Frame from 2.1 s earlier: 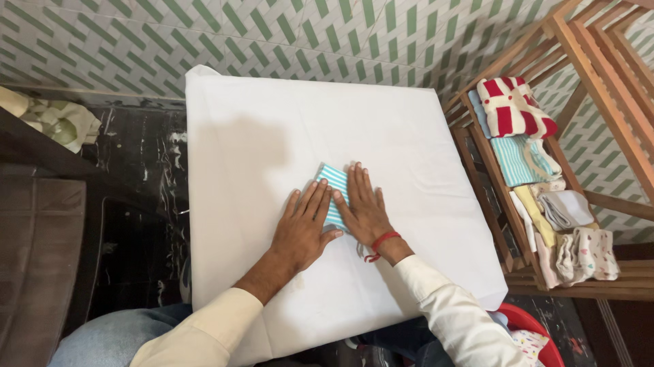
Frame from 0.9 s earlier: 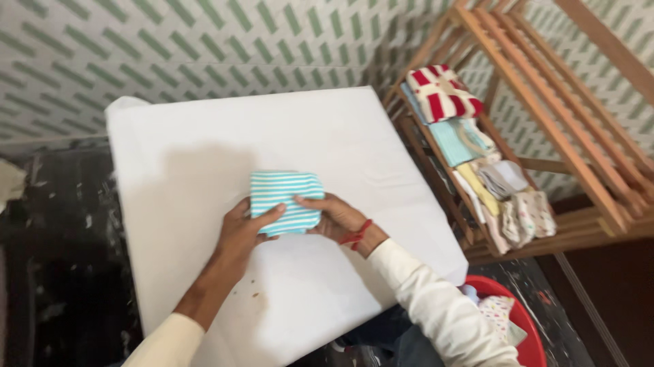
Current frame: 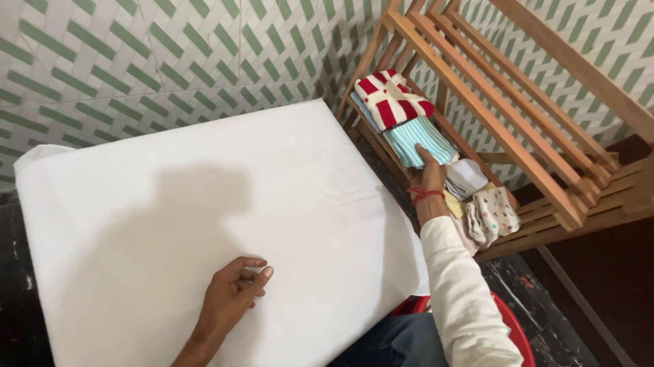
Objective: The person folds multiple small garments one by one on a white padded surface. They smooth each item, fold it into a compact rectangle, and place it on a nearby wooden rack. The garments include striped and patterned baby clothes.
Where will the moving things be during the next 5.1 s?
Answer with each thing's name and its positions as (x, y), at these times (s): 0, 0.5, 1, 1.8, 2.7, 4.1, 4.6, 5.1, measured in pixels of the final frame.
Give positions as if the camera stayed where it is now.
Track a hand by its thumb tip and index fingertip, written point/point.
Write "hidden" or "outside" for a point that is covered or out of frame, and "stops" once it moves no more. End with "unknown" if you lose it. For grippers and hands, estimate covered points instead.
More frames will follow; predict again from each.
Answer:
turquoise and white striped garment: (421, 142) (432, 137) (401, 165) stops
patterned baby pants with red cuffs: (483, 322) (483, 322) (483, 322) (483, 322) (493, 352) (466, 313) (310, 345) (399, 238)
left hand: (271, 270)/(266, 268) (274, 268)/(270, 271) (274, 269)/(269, 272) (277, 281)/(272, 276) (263, 322)/(258, 316) outside outside (409, 319)/(396, 290)
right hand: (419, 146)/(425, 142) (424, 142)/(442, 143) (424, 136)/(468, 126) (389, 173)/(414, 147) outside/(477, 365) (495, 273)/(473, 284) (353, 335)/(335, 306) (430, 164)/(426, 153)

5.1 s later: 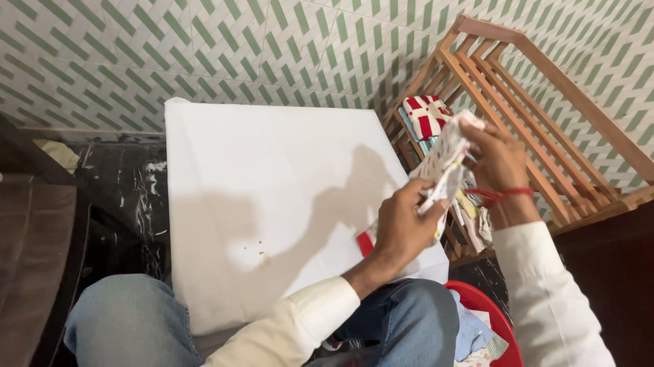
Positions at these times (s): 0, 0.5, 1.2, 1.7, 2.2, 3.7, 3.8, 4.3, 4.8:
patterned baby pants with red cuffs: (439, 173) (336, 216) (333, 209) (334, 209) (330, 205) stops
left hand: (442, 202)/(436, 190) (303, 247)/(295, 239) (336, 227)/(313, 190) (327, 238)/(303, 198) (324, 228)/(298, 193) (314, 215)/(288, 186) (313, 215)/(288, 186) (313, 216)/(288, 187) (314, 211)/(294, 185)
right hand: (466, 129)/(464, 127) (298, 189)/(304, 177) (379, 233)/(368, 218) (396, 236)/(395, 223) (340, 202)/(340, 177) (335, 188)/(338, 165) (342, 183)/(347, 161) (339, 190)/(343, 167) (321, 203)/(319, 177)

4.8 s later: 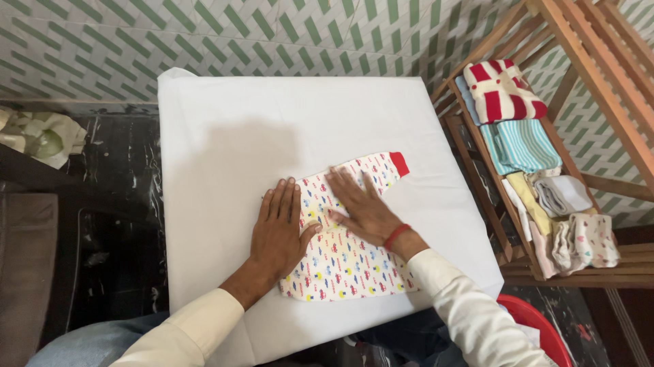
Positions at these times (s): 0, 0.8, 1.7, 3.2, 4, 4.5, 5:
patterned baby pants with red cuffs: (335, 229) (335, 229) (335, 229) (332, 228) (333, 193) (332, 188) (333, 186)
left hand: (319, 224)/(295, 187) (321, 227)/(298, 188) (333, 269)/(327, 224) (290, 277)/(298, 268) (271, 201)/(275, 194) (283, 195)/(282, 190) (287, 204)/(277, 181)
right hand: (329, 214)/(329, 175) (339, 218)/(337, 181) (332, 265)/(355, 223) (427, 258)/(431, 253) (402, 159)/(409, 143) (386, 162)/(390, 149) (380, 170)/(391, 147)

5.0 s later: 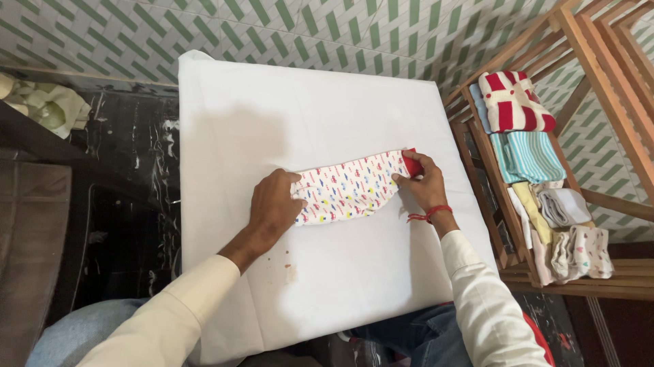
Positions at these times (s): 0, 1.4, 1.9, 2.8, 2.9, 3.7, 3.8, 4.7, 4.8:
patterned baby pants with red cuffs: (348, 189) (352, 188) (353, 191) (334, 198) (333, 198) (327, 198) (327, 198) (348, 194) (355, 192)
left hand: (303, 202)/(295, 179) (336, 233)/(319, 186) (333, 219)/(317, 187) (327, 208)/(316, 183) (319, 199)/(309, 176) (298, 195)/(282, 179) (299, 194)/(281, 181) (333, 167)/(335, 168) (348, 193)/(342, 183)
right hand: (394, 177)/(406, 155) (397, 168)/(409, 146) (404, 172)/(419, 173) (347, 186)/(354, 183) (346, 190)/(352, 182) (345, 200)/(348, 189) (347, 197)/(348, 188) (347, 190)/(351, 178) (366, 181)/(367, 170)

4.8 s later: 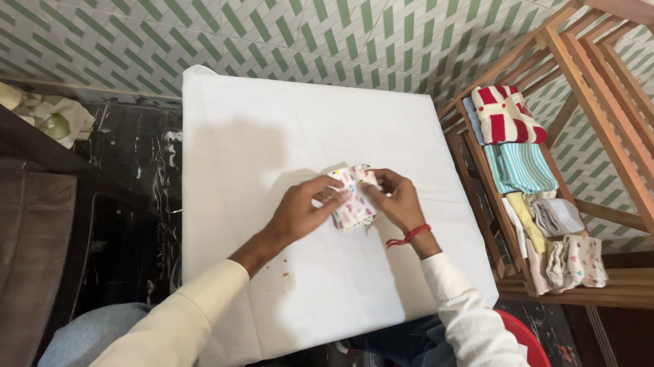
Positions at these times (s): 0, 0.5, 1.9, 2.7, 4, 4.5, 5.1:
patterned baby pants with red cuffs: (354, 197) (357, 196) (348, 192) (357, 196) (537, 163) stops
left hand: (347, 198)/(342, 188) (345, 252)/(347, 217) (344, 248)/(340, 196) (341, 243)/(345, 196) (353, 243)/(350, 202) (349, 245)/(348, 207) (349, 276)/(349, 258)
right hand: (364, 187)/(365, 176) (373, 187)/(386, 184) (342, 202)/(356, 172) (361, 204)/(367, 190) (547, 164)/(546, 166) (551, 207)/(576, 201) outside

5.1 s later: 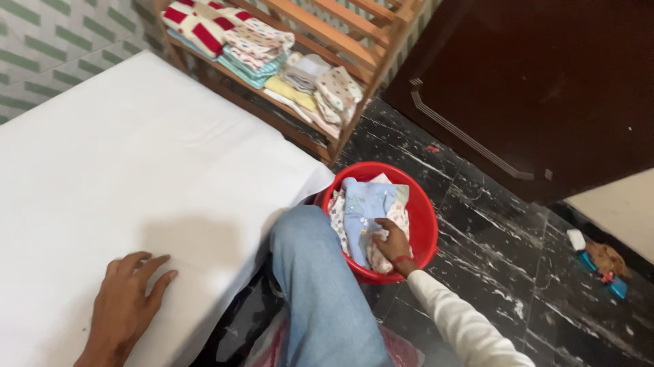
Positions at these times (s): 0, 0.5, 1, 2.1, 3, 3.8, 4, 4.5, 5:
light blue baby shirt: (365, 212) (370, 210) (394, 208) (190, 310) (209, 234) (111, 270) (112, 272) (138, 257) (138, 257)
left hand: (172, 274)/(165, 260) (180, 280)/(171, 257) (175, 280)/(167, 258) (169, 286)/(162, 273) (98, 323)/(96, 309) (173, 346)/(144, 324) (170, 355)/(139, 328) (101, 262)/(39, 243) (100, 264)/(43, 251)
right hand: (371, 233)/(376, 219) (354, 252)/(369, 241) (413, 206)/(416, 203) (219, 347)/(187, 254) (259, 103)/(262, 94) (16, 250)/outside (35, 264)/outside (85, 258)/(71, 221) (127, 203)/(126, 169)

